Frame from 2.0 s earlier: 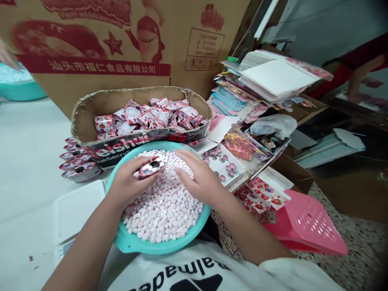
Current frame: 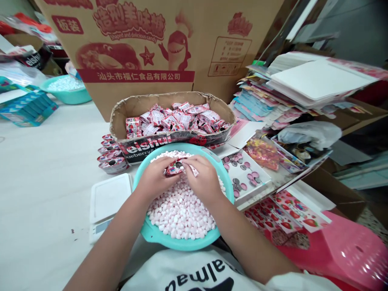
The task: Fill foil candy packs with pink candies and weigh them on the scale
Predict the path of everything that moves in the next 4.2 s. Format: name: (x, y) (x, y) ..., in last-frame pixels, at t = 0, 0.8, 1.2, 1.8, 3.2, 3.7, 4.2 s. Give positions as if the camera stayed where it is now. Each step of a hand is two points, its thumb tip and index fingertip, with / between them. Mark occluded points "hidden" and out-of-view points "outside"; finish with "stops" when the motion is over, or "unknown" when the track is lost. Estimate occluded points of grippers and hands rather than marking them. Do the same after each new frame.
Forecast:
pink foil candy pack: (174, 169) (100, 176) (107, 191) stops
left hand: (180, 172)/(182, 160) (110, 181)/(103, 169) (102, 156)/(96, 143) (178, 122)/(167, 120) unknown
right hand: (186, 164)/(178, 162) (183, 178)/(178, 172) (177, 185)/(176, 172) (179, 189)/(173, 177) (172, 187)/(172, 188) (166, 182)/(166, 184) (99, 190)/(102, 194)

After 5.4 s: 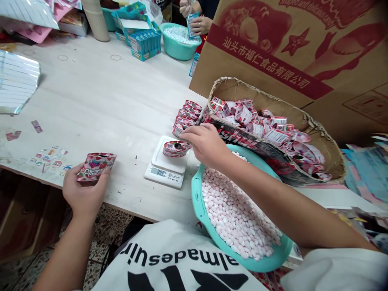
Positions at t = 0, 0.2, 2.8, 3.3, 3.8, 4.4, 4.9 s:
pink foil candy pack: (176, 148) (176, 148) (196, 94) hidden hidden hidden hidden
pink foil candy pack: (96, 168) (96, 167) hidden hidden hidden (253, 165) (257, 177)
right hand: (192, 141)/(178, 140) (201, 138)/(188, 136) (179, 104)/(181, 99) (170, 97)/(170, 94) (251, 198)/(254, 175) (240, 198)/(245, 193) (307, 161)/(304, 165)

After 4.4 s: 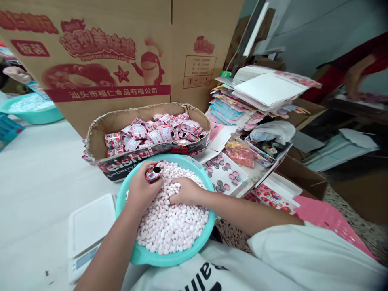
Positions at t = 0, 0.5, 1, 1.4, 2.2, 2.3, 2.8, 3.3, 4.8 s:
pink foil candy pack: (153, 174) (160, 180) (159, 179) (154, 179) (153, 175) (156, 175) (155, 181) (159, 185) (155, 181)
handful of pink candies: hidden (165, 163) (159, 172) hidden hidden hidden (182, 173) (166, 167) hidden
left hand: (161, 178)/(158, 164) (162, 188)/(164, 173) (161, 187)/(162, 173) (163, 181)/(157, 171) (164, 178)/(149, 164) (168, 176)/(153, 166) (165, 185)/(159, 174) (161, 192)/(164, 178) (155, 184)/(160, 170)
right hand: (168, 202)/(171, 193) (158, 156)/(165, 155) (151, 160)/(153, 161) (172, 183)/(171, 172) (168, 214)/(172, 198) (173, 212)/(175, 201) (172, 178)/(173, 173) (165, 153)/(168, 155) (171, 194)/(166, 192)

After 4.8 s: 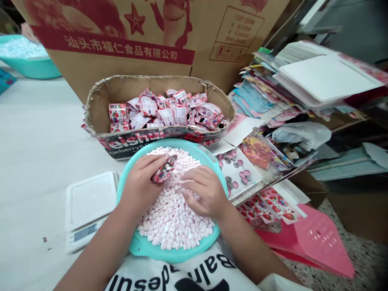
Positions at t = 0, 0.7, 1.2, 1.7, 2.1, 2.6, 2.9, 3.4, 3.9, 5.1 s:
pink foil candy pack: (164, 170) (164, 169) (76, 202) (79, 202) (79, 202) (79, 202) (79, 202) (114, 180) (119, 178) (116, 183)
left hand: (163, 172)/(171, 158) (169, 175)/(169, 158) (91, 204)/(82, 190) (83, 145)/(86, 124) (141, 142)/(138, 138) (136, 124)/(135, 123) (29, 224)/(20, 180) (102, 190)/(111, 175) (109, 189)/(125, 179) (108, 196)/(123, 189)
right hand: (182, 190)/(176, 185) (189, 191)/(178, 179) (177, 181)/(172, 170) (176, 212)/(169, 183) (176, 197)/(176, 178) (174, 200)/(175, 179) (175, 199)/(175, 179) stops

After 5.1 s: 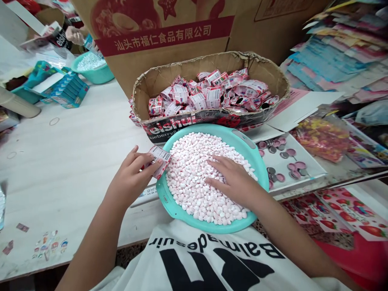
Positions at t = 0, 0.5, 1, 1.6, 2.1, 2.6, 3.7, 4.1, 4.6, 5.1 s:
pink foil candy pack: (158, 161) (157, 161) (136, 167) (137, 167) (137, 167) (139, 153) (184, 169) stops
left hand: (152, 170)/(163, 165) (152, 168)/(163, 163) (135, 174)/(131, 167) (95, 176)/(93, 173) (100, 179)/(99, 173) (143, 163)/(136, 147) (187, 177)/(189, 160) (188, 175)/(189, 158) (189, 173)/(186, 156) (189, 173)/(189, 161)
right hand: (207, 179)/(206, 163) (207, 178)/(207, 162) (207, 177)/(207, 162) (206, 180)/(207, 165) (209, 179)/(210, 168) (219, 158)/(219, 160) (193, 172)/(193, 167) (196, 168)/(190, 161) (200, 167)/(191, 168) (200, 172)/(181, 165)

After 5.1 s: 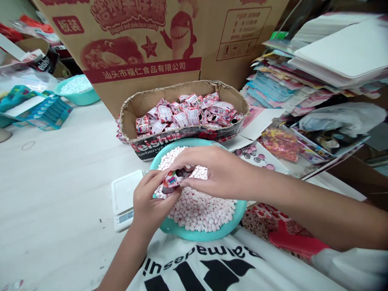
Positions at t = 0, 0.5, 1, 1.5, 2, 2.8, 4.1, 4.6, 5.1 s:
pink foil candy pack: (173, 180) (169, 180) (139, 185) (126, 185) (127, 185) (127, 185) (175, 172) (167, 175) (122, 186)
left hand: (177, 184)/(176, 173) (174, 185)/(172, 171) (137, 195)/(132, 179) (125, 193)/(116, 181) (78, 200)/(91, 199) (77, 200)/(92, 201) (171, 180)/(181, 172) (165, 181)/(165, 170) (124, 191)/(117, 183)
right hand: (185, 181)/(168, 176) (185, 182)/(174, 189) (199, 180)/(185, 183) (192, 186)/(188, 179) (192, 194)/(189, 180) (193, 184)/(192, 183) (198, 159)/(187, 159) (195, 163)/(185, 162) (202, 158)/(191, 159)

